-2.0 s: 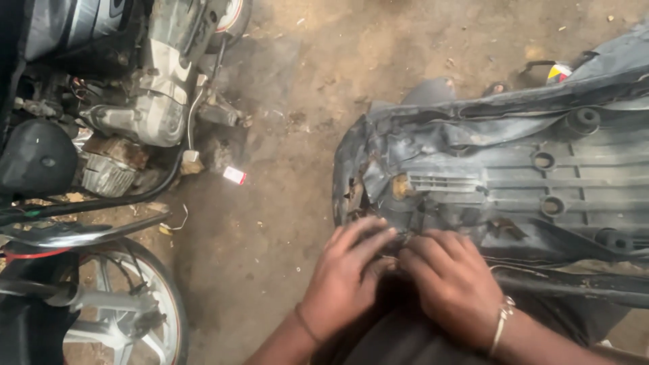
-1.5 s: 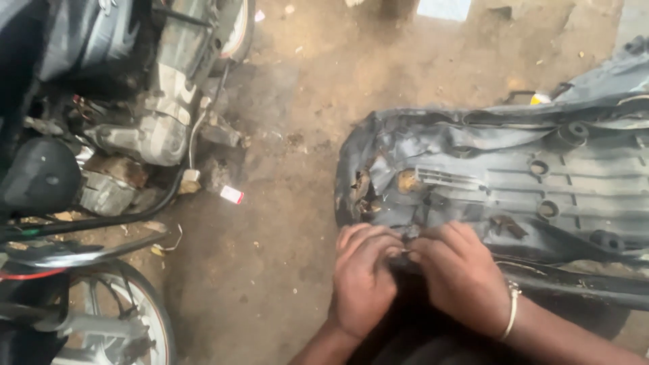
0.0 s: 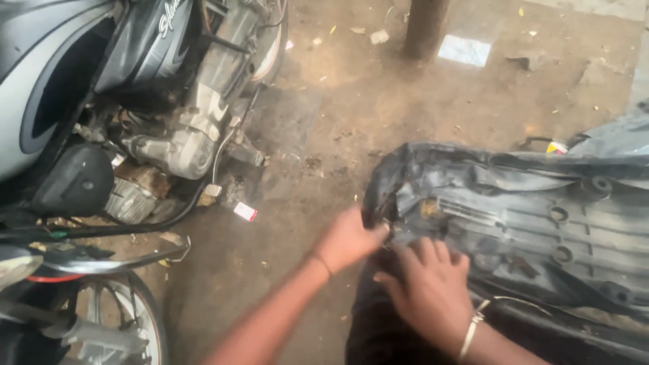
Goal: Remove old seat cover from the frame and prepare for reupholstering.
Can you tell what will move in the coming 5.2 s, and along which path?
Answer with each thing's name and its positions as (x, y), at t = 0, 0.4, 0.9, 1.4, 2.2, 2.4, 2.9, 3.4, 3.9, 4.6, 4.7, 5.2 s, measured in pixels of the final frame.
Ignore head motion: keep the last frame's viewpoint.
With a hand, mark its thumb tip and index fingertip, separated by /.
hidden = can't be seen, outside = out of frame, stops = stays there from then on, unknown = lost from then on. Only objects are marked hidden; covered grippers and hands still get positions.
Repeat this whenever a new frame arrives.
motorcycle seat: (512, 228) (518, 237) (514, 240) (544, 248) (502, 245) (515, 248) (527, 235) (535, 243) (541, 249) (562, 227) (564, 234) (561, 237)
old black seat cover: (383, 228) (384, 213) (376, 204) (401, 196) (376, 223) (381, 254) (422, 306) (467, 287) (497, 297) (519, 260) (512, 264) (516, 269)
left hand: (387, 221)/(367, 207) (371, 214)/(358, 210) (359, 207)/(358, 204) (400, 165)/(395, 165) (378, 191)/(370, 194) (371, 223)/(360, 223) (389, 283)/(382, 293) (369, 350)/(363, 335) (437, 259)/(464, 179) (483, 270)/(533, 221) (487, 270)/(536, 224) (497, 281)/(542, 251)
right hand: (385, 277)/(395, 244) (370, 265)/(383, 249) (378, 272)/(376, 262) (400, 243)/(413, 235) (393, 190)/(391, 184) (388, 223)/(388, 211) (410, 262)/(414, 249) (448, 204)/(446, 201) (456, 227)/(455, 185) (493, 293)/(536, 274) (485, 285)/(529, 274) (514, 301)/(524, 272)

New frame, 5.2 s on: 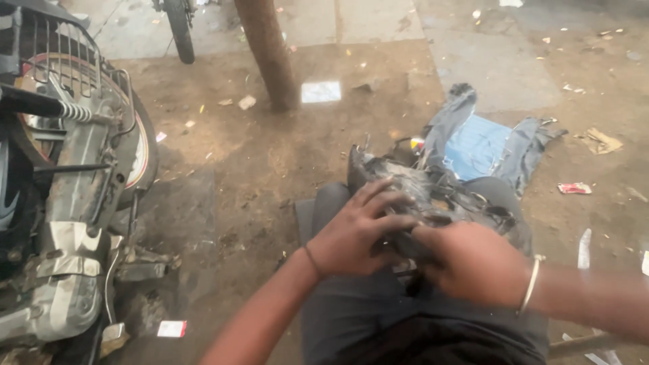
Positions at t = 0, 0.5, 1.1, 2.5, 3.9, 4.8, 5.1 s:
motorcycle seat: (426, 203) (422, 179) (416, 178) (395, 180) (435, 159) (440, 150) (430, 161)
old black seat cover: (411, 243) (406, 190) (420, 206) (395, 200) (460, 167) (471, 152) (456, 162)
left hand: (403, 261)/(416, 219) (391, 175)/(393, 168) (362, 195)/(359, 187) (431, 232)/(429, 224) (456, 166)/(456, 140) (473, 160)/(462, 137) (484, 167)/(477, 137)
right hand: (423, 270)/(419, 243) (426, 202)/(421, 192) (475, 232)/(444, 187) (463, 236)/(458, 223) (505, 176)/(502, 166) (505, 166)/(512, 138) (523, 154)/(499, 150)

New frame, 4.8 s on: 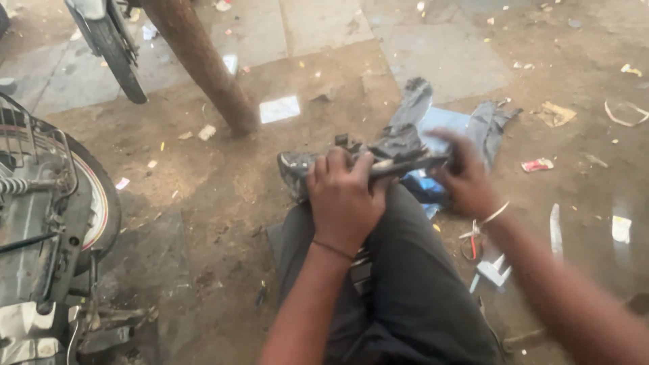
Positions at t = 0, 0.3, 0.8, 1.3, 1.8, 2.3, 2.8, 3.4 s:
motorcycle seat: (355, 172) (352, 183) (353, 184) (343, 184) (335, 183) (364, 172) (363, 173) (367, 170)
old black seat cover: (385, 170) (378, 181) (363, 191) (353, 193) (334, 190) (364, 179) (368, 175) (376, 178)
left hand: (384, 180)/(370, 158) (400, 185)/(388, 154) (400, 177)/(413, 160) (394, 200)/(405, 193) (406, 194)/(396, 208) (349, 321)/(340, 309) (269, 285)/(248, 257) (378, 187)/(376, 165)
right hand: (423, 178)/(426, 149) (444, 161)/(421, 160) (462, 189)/(442, 205) (467, 207)/(445, 200) (404, 134)/(390, 154) (454, 107)/(437, 125) (433, 145)/(431, 137) (395, 168)/(392, 163)

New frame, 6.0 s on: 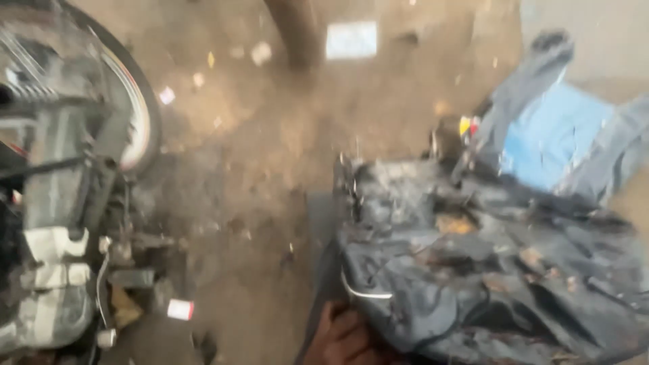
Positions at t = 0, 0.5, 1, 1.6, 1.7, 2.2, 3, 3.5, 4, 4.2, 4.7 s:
motorcycle seat: (487, 264) (436, 271) (380, 234) (361, 170) (356, 168) (348, 149) (333, 184) (302, 194) (307, 192) (309, 173) (362, 152)
old black seat cover: (477, 309) (437, 300) (409, 253) (389, 188) (384, 185) (389, 172) (363, 200) (357, 241) (369, 276) (365, 265) (485, 267)
left hand: (385, 361)/(381, 356) outside (445, 179)/(404, 152) (324, 82)/(300, 85) (321, 77)/(298, 78) (365, 62)/(336, 54) (277, 158)/(213, 113) (249, 131)/(200, 116) (255, 131)/(203, 110) (269, 100)/(227, 80) (344, 23)/(337, 16)

